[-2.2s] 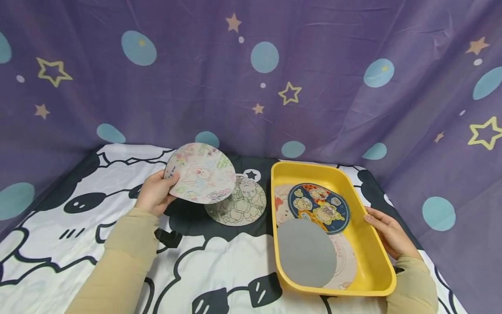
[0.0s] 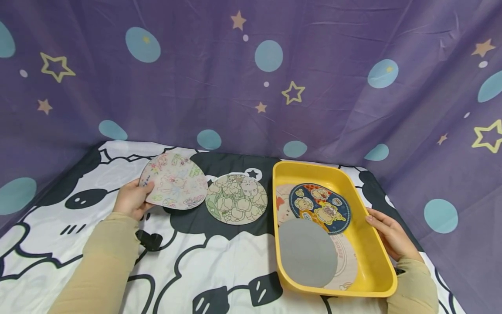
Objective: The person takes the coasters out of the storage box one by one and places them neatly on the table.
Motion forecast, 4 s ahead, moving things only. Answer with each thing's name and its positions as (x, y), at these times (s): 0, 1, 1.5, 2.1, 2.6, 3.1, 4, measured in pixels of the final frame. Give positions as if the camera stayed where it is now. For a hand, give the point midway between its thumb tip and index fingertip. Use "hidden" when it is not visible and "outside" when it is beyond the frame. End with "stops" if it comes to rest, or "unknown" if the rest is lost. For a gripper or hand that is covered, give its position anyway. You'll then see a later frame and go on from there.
pastel doodle round coaster: (173, 181) (173, 189) stops
left hand: (148, 178) (146, 184) (144, 184) (134, 178) (140, 173) (155, 164) (181, 156)

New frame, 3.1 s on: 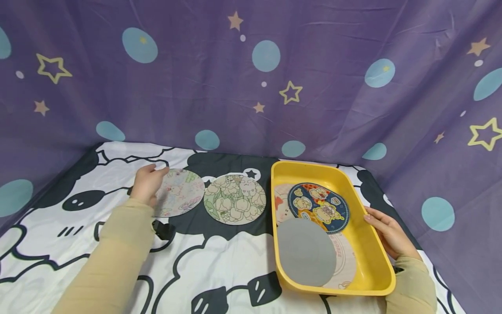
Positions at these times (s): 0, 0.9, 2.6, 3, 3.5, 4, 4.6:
left hand: (152, 164) (179, 156) (229, 147) (240, 147) (256, 151) (271, 162) (281, 171)

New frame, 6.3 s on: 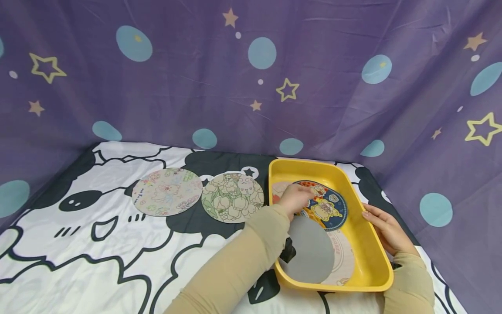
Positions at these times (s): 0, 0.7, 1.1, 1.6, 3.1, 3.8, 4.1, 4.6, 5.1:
plain gray round coaster: (304, 249) (304, 249) (304, 249) (304, 249) (304, 249) (307, 251) (308, 252) (320, 253) (315, 238)
left hand: (309, 192) (313, 199) (312, 204) (307, 211) (298, 229) (297, 231) (307, 229) (320, 227) (308, 216)

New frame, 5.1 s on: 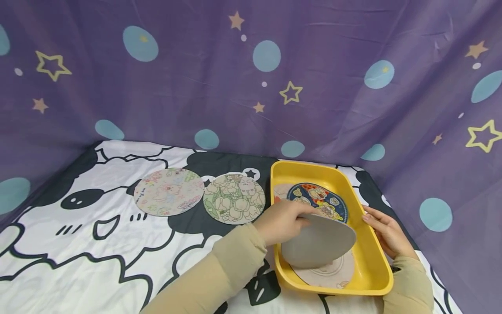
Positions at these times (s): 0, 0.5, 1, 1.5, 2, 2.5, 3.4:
plain gray round coaster: (317, 241) (291, 210) (267, 196) (239, 185) (219, 175) (201, 167) (171, 160)
left hand: (309, 218) (270, 192) (243, 184) (213, 177) (191, 169) (174, 164) (145, 160)

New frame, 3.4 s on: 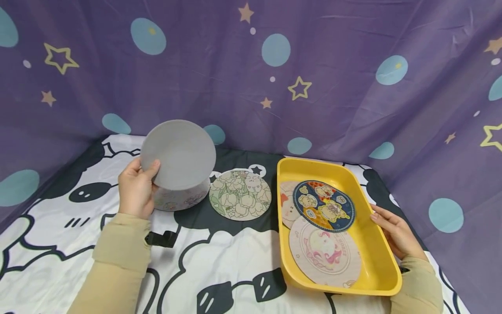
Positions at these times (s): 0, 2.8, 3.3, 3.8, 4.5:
plain gray round coaster: (178, 155) hidden hidden (117, 175) (118, 176)

